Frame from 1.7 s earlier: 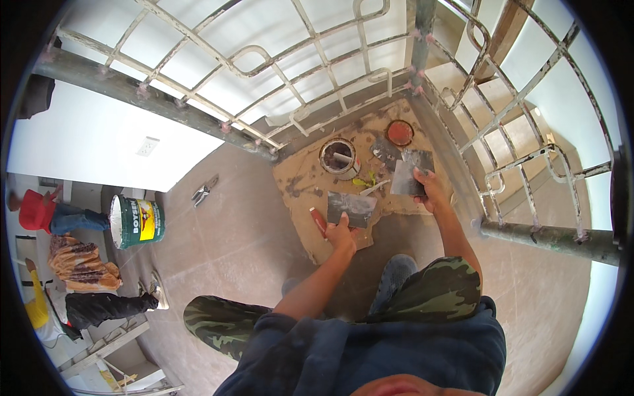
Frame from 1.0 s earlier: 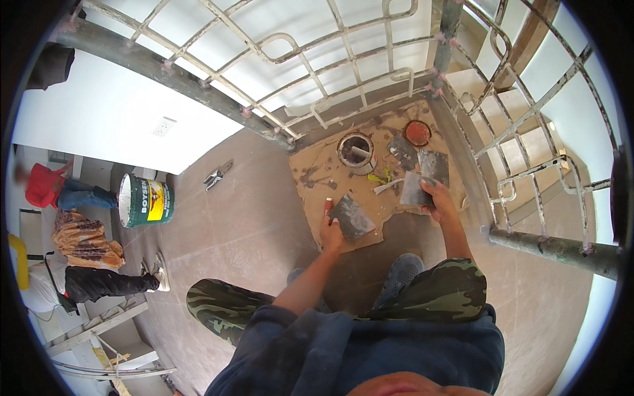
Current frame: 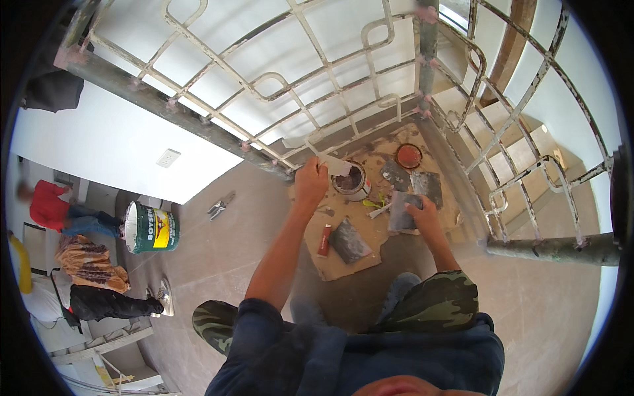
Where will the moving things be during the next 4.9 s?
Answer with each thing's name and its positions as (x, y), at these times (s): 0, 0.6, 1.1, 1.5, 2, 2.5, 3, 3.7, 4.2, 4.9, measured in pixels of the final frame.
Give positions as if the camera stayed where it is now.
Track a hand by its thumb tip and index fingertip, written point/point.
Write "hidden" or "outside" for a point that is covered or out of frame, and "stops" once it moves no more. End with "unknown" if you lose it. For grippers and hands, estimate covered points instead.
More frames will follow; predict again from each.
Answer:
smooth gray metal scraper with black grip: (404, 212) (342, 179) (339, 179) (366, 180) (383, 187) (361, 184) (375, 182) (359, 184) (371, 172) (365, 176)
flat wooden mixing stick: (333, 164) (323, 190) (317, 197) (327, 192) (331, 191) (342, 194) (346, 202) (342, 198) (334, 197) (337, 198)
left hand: (325, 166)/(322, 167) (321, 197)/(322, 196) (311, 208)/(312, 208) (322, 201)/(322, 206) (329, 199)/(327, 209) (337, 211)/(337, 202) (332, 216)/(332, 207) (341, 216)/(335, 207) (323, 216)/(320, 208) (323, 217)/(324, 208)
right hand: (406, 205)/(408, 196) (350, 203)/(346, 187) (351, 192)/(350, 179) (368, 174)/(375, 168) (382, 175)/(385, 166) (376, 188)/(368, 183) (384, 189)/(377, 180) (365, 199)/(357, 188) (377, 172)/(374, 164) (372, 174)/(370, 167)

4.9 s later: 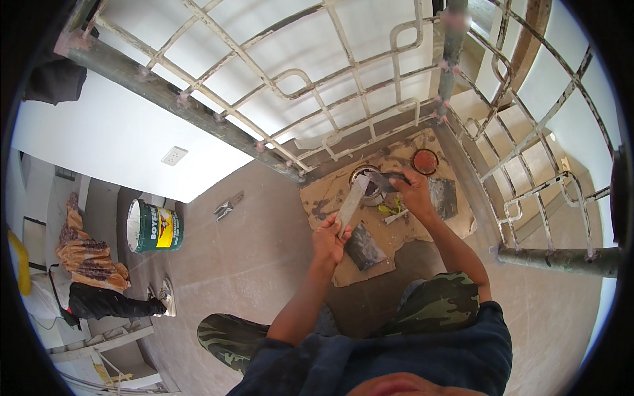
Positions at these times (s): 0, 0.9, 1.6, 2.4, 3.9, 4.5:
smooth gray metal scraper with black grip: (384, 181) (375, 188) (376, 180) (367, 190) (392, 188) (400, 170)
flat wooden mixing stick: (352, 202) (357, 206) (347, 202) (344, 205) (344, 192) (333, 197)
left hand: (338, 222)/(340, 213) (348, 222)/(354, 220) (339, 221)/(337, 214) (338, 218)/(333, 208) (336, 213)/(332, 204) (326, 215)/(322, 209)
right hand: (392, 180)/(390, 172) (381, 200)/(376, 193) (389, 191)/(383, 183) (375, 205)/(367, 197) (395, 180)/(393, 177) (408, 162)/(403, 157)

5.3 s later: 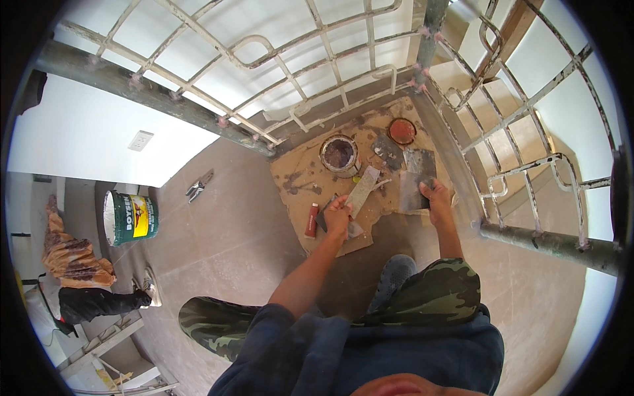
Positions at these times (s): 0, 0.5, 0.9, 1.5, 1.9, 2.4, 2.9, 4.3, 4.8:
smooth gray metal scraper with black grip: (416, 191) (409, 196) (407, 196) (423, 197) (433, 213) (434, 213) (425, 211) (401, 203) (401, 205)
round orange can lid: (401, 131) (401, 131) (401, 131) (401, 131) (401, 131) (406, 130) (343, 142) (318, 156) (302, 165)
left hand: (350, 204)/(348, 197) (348, 203)/(347, 196) (311, 216)/(307, 206) (389, 164)/(386, 143) (401, 147)/(401, 117) (401, 146)/(406, 113) (347, 161)/(344, 117) (324, 176)/(309, 128) (340, 211)/(332, 201)
right hand: (421, 185)/(419, 178) (414, 188)/(412, 182) (413, 186)/(411, 181) (434, 184)/(428, 184) (444, 197)/(437, 196) (444, 196)/(438, 196) (436, 195)/(430, 195) (408, 192)/(406, 188) (406, 196)/(408, 188)

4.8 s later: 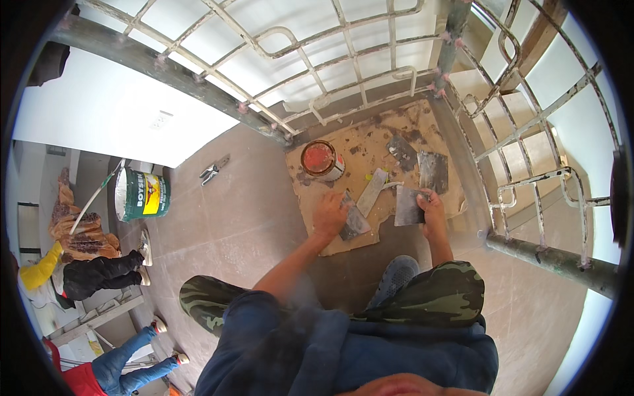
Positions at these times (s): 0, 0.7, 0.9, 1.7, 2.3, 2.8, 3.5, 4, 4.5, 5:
flat wooden mixing stick: (371, 192) (371, 192) (371, 192) (376, 187) (366, 181) (364, 175) (329, 161) (324, 159) stops
left hand: (350, 205)/(343, 195) (355, 229)/(331, 208) (346, 224)/(322, 227) (373, 205)/(364, 203) (362, 193)/(368, 192) (357, 191)/(359, 189) (316, 172)/(317, 174) (307, 171)/(298, 170) (299, 173)/(292, 169) (321, 221)/(308, 212)

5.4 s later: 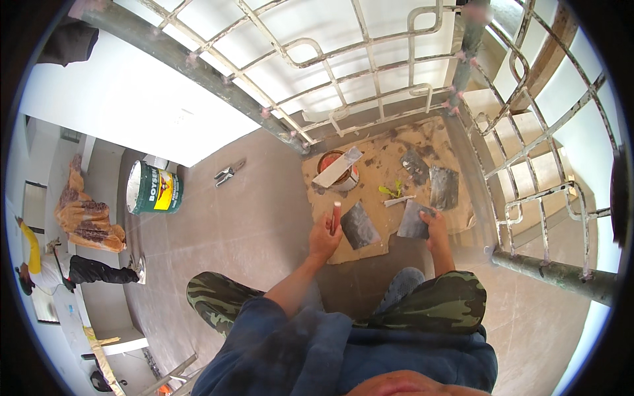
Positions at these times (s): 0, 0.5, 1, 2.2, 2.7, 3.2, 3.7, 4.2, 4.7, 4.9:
smooth gray metal scraper with black grip: (415, 220) (417, 220) (423, 220) (416, 191) (406, 206) (411, 223) (425, 200) (425, 200) (439, 196) (439, 203)
dark putty-stained metal scraper: (360, 226) (360, 226) (360, 226) (411, 187) (389, 176) (399, 183) (407, 185) (419, 187) (392, 195) (389, 192)
red hardener tube: (335, 218) (335, 161) (336, 168) stops
left hand: (339, 227)/(329, 213) (341, 168)/(329, 159) (352, 200)/(339, 192) (412, 209)/(412, 197) (385, 186)/(385, 174) (395, 195)/(397, 180) (399, 205)/(401, 186) (413, 214)/(413, 194) (381, 199)/(386, 194) (379, 194)/(387, 194)
right hand: (422, 213)/(425, 206) (422, 213)/(426, 207) (429, 213)/(431, 206) (424, 198)/(415, 194) (421, 202)/(418, 199) (418, 209)/(410, 211) (446, 196)/(436, 193) (429, 201)/(425, 196) (458, 197)/(452, 192) (452, 204)/(452, 196)

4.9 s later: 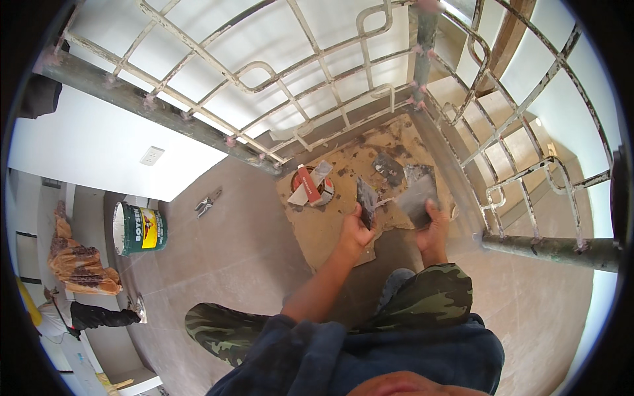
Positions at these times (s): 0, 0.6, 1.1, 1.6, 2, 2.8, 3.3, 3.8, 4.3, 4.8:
smooth gray metal scraper with black grip: (417, 201) (373, 210) (404, 194) (395, 191) (413, 195) (379, 220) (380, 198) (375, 213) stops
dark putty-stained metal scraper: (366, 199) (363, 201) (367, 201) (375, 195) (364, 200) (366, 195) (360, 195) (360, 187) (359, 187) (364, 184)
left hand: (356, 202)/(365, 201) (364, 204)/(368, 207) (347, 193)/(350, 191) (364, 206)/(368, 205) (353, 202)/(360, 200) (373, 221)/(379, 216) (371, 214)/(376, 209) (368, 206)/(367, 205) (365, 207)/(361, 201) (371, 207)/(371, 198)
right hand: (431, 200)/(430, 192) (385, 222)/(385, 213) (409, 199)/(407, 190) (403, 194)/(398, 195) (416, 202)/(419, 198) (393, 214)/(391, 212) (391, 195)/(392, 191) (387, 208)/(386, 209) (394, 205)/(394, 205) (389, 207)/(388, 205)

